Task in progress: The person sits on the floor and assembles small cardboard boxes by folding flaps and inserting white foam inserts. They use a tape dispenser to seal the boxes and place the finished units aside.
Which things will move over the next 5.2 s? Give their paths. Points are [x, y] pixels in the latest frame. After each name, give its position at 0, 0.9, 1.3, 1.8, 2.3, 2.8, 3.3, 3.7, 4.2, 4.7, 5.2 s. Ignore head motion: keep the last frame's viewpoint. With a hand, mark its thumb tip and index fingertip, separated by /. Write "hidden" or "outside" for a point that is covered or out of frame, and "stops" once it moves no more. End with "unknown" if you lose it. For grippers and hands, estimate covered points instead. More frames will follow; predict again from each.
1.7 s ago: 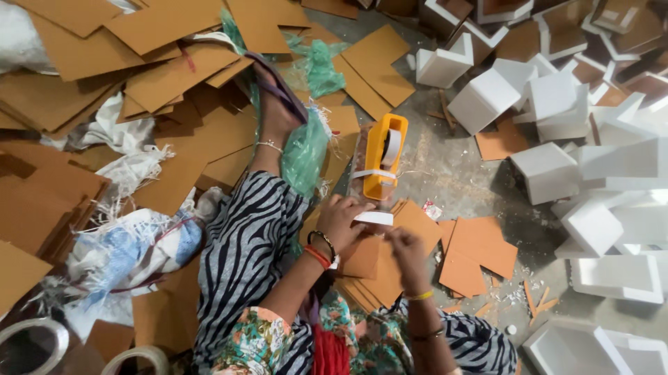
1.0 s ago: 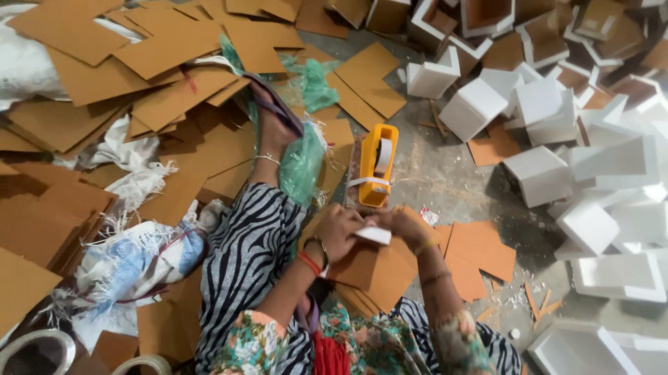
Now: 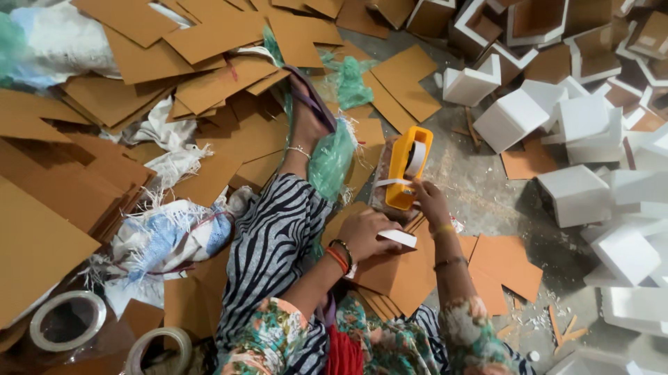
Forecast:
cardboard-covered foam corner piece: [380, 257] [389, 261] [405, 283] [400, 281] [392, 260] [404, 264] [396, 256] [400, 266] [402, 265] [417, 284] outside
left hand: [397, 245]/[397, 229] [390, 241]/[397, 228] [409, 278]/[419, 275] [400, 253]/[394, 230] [385, 236]/[379, 225] [395, 248]/[383, 227] [387, 235]/[383, 223] [390, 240]/[383, 226] [404, 256]/[385, 228] [405, 321]/[417, 284] [399, 332]/[416, 298]
right hand: [422, 183]/[417, 187] [402, 206]/[398, 210] [427, 251]/[419, 244] [435, 255]/[435, 245] [414, 206]/[417, 206] [406, 238]/[408, 229] [404, 246]/[420, 219] [399, 250]/[424, 228] [405, 203]/[408, 213] [432, 287]/[435, 257] [505, 362]/[492, 355]

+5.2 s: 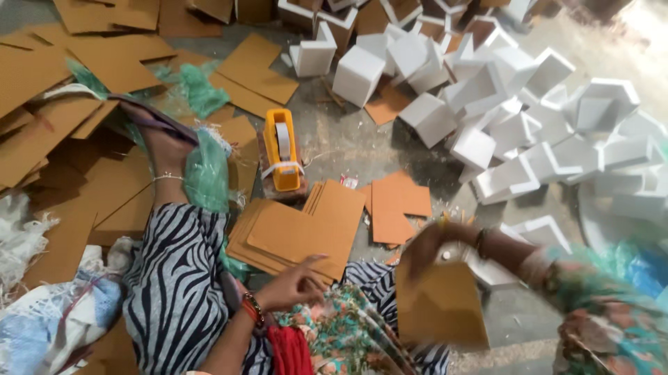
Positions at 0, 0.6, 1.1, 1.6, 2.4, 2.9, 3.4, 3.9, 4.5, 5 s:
cardboard-covered foam corner piece: [440, 304] [620, 339] [620, 339] hidden hidden hidden hidden hidden hidden hidden
white foam corner piece: [541, 235] [533, 217] [390, 218] [321, 240] [299, 244] [297, 278] [301, 234] [300, 237] [294, 244] [287, 220]
orange L-shaped cardboard sheet: [397, 202] [397, 202] [397, 202] [397, 202] [373, 176] [305, 239] [303, 260] [300, 262] [300, 267] [292, 247]
brown L-shaped cardboard sheet: [308, 231] [308, 231] [303, 230] [294, 226] [299, 220] [289, 227] [294, 225] [300, 222] [296, 227] [281, 220]
left hand: [320, 294]/[326, 257] [294, 260]/[294, 250] [270, 247]/[262, 235] [306, 234]/[286, 213] [282, 242]/[273, 210] [283, 240]/[281, 227] [286, 231]/[281, 210] [283, 251]/[277, 211] [284, 255]/[275, 215] [269, 228]/[268, 202]
right hand: [410, 274]/[402, 273] [507, 210]/[547, 192] [417, 229]/[431, 210] [337, 233]/[327, 213] [352, 218]/[371, 180] [302, 273]/[281, 245] [309, 295]/[293, 257] [370, 220]/[360, 227] [329, 233]/[321, 233] [311, 184]/[303, 189]

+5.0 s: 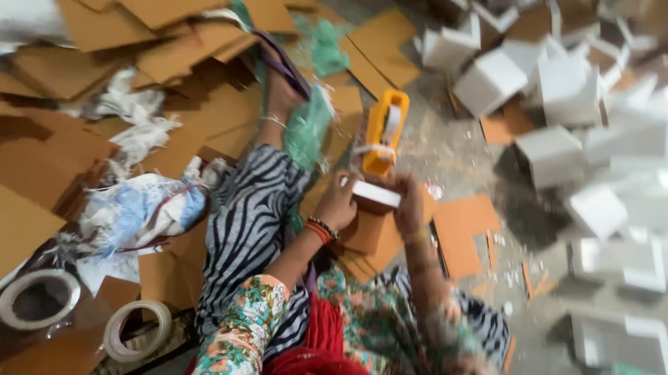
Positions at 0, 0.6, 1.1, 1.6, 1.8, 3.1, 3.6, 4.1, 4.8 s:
white foam corner piece: [372, 200] [357, 192] [360, 193] [374, 222] [378, 189] [368, 206] [375, 222] [366, 210] [358, 208]
orange L-shaped cardboard sheet: [365, 227] [352, 207] [352, 212] [364, 238] [373, 210] [364, 222] [366, 236] [372, 225] [350, 227]
brown L-shaped cardboard sheet: [367, 198] [358, 186] [360, 187] [375, 204] [363, 172] [366, 200] [370, 210] [364, 193] [356, 196]
left hand: [351, 201]/[360, 177] [341, 192]/[358, 170] [343, 193]/[359, 170] [353, 217]/[370, 207] [330, 193]/[339, 177] [363, 203]/[376, 185] [362, 222]/[380, 212] [364, 198]/[358, 180] [372, 204]/[371, 186]
right hand: [406, 175]/[395, 177] [375, 198]/[378, 213] [380, 160]/[371, 165] [400, 209]/[393, 204] [399, 201]/[406, 189] [386, 184]/[377, 177] [386, 206]/[379, 197] [386, 209]/[390, 188] [384, 209]/[378, 219]

